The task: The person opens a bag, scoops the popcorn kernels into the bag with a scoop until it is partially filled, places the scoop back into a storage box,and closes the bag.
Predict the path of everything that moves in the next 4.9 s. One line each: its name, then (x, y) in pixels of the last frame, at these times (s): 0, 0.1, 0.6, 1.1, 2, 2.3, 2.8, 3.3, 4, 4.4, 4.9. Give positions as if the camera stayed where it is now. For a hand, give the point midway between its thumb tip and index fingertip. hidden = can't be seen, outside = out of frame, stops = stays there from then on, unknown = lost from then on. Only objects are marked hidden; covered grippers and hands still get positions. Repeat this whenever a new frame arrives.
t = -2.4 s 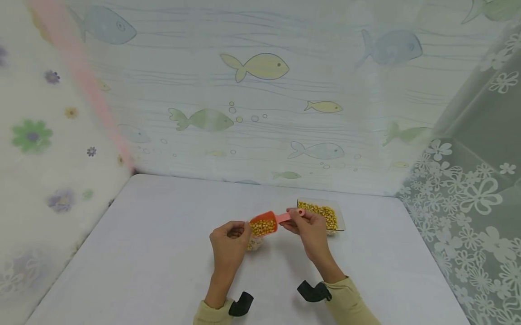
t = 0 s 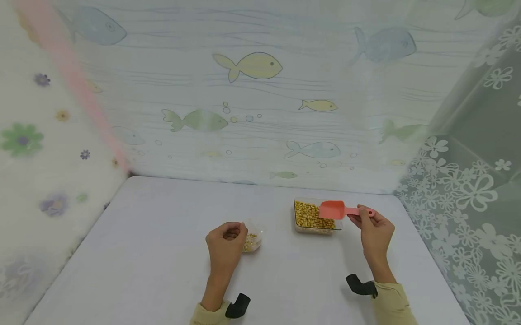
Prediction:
pink plastic scoop: (337, 210) (340, 212) (336, 212) (332, 215) (331, 215) (328, 215) (325, 215) (323, 214) (314, 217) (295, 222) (273, 226)
right hand: (356, 206) (356, 206) (345, 207) (348, 209) (350, 212) (347, 213) (344, 214) (344, 213) (334, 215) (317, 217) (295, 218)

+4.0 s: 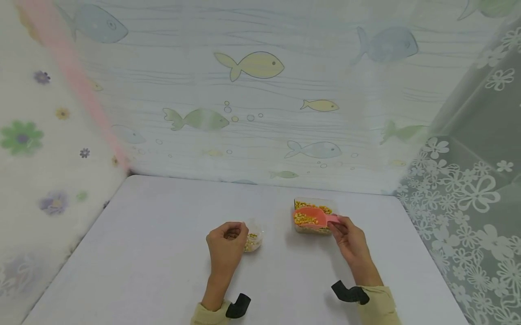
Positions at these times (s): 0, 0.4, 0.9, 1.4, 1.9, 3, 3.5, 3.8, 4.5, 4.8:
pink plastic scoop: (314, 218) (296, 222) (274, 226) (268, 225) (265, 225) (268, 223) (296, 220) (316, 220) (336, 219) (334, 215)
right hand: (335, 215) (318, 217) (296, 218) (289, 216) (285, 213) (285, 213) (320, 216) (338, 218) (347, 214) (341, 211)

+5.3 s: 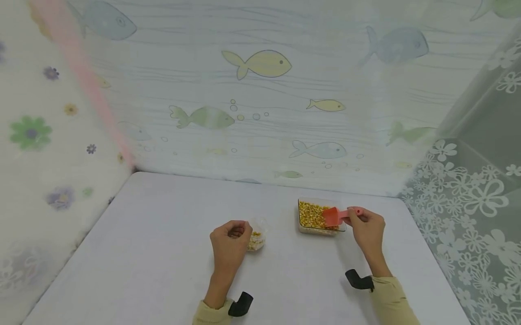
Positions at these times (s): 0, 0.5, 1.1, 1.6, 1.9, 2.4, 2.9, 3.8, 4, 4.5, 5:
pink plastic scoop: (335, 217) (336, 218) (334, 219) (331, 218) (331, 216) (332, 214) (330, 215) (307, 221) (296, 222) (280, 220) (274, 220)
right hand: (346, 209) (354, 211) (353, 215) (350, 215) (351, 216) (352, 215) (351, 214) (328, 217) (318, 216) (303, 212) (297, 209)

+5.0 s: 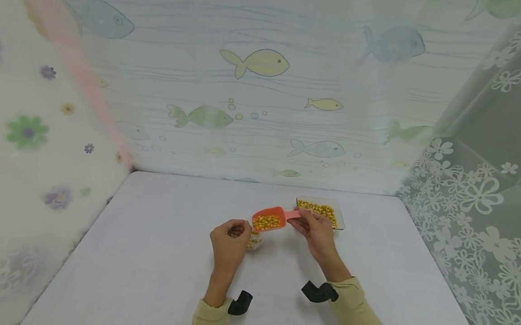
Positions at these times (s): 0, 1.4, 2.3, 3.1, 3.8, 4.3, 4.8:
pink plastic scoop: (273, 218) (275, 221) (319, 220) (338, 218) (334, 215) (333, 214) (330, 213)
right hand: (295, 208) (289, 213) (340, 215) (353, 212) (345, 208) stops

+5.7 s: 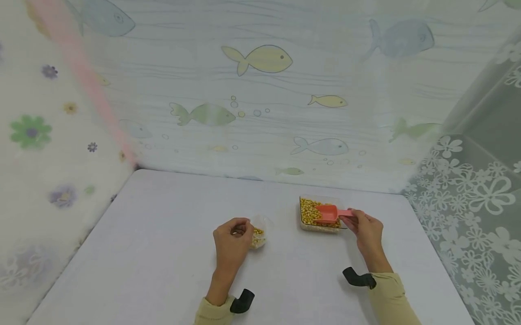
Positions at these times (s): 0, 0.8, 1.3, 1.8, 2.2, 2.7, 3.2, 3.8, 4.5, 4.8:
pink plastic scoop: (331, 213) (331, 211) (332, 211) (334, 213) (332, 214) (327, 215) (314, 215) (295, 218) (278, 219) (274, 220)
right hand: (349, 209) (352, 211) (354, 212) (355, 213) (353, 214) (347, 214) (336, 214) (318, 214) (300, 211) (296, 210)

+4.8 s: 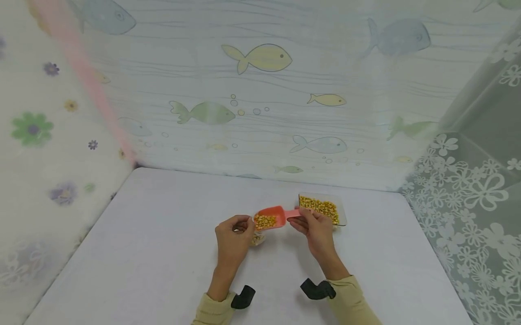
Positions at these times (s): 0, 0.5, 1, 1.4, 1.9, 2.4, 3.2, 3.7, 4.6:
pink plastic scoop: (274, 218) (272, 219) (271, 220) (274, 219) (285, 221) (316, 222) (342, 210) (336, 211) (333, 211)
right hand: (295, 207) (289, 208) (287, 211) (289, 211) (306, 213) (339, 216) (354, 203) (350, 203) (350, 205)

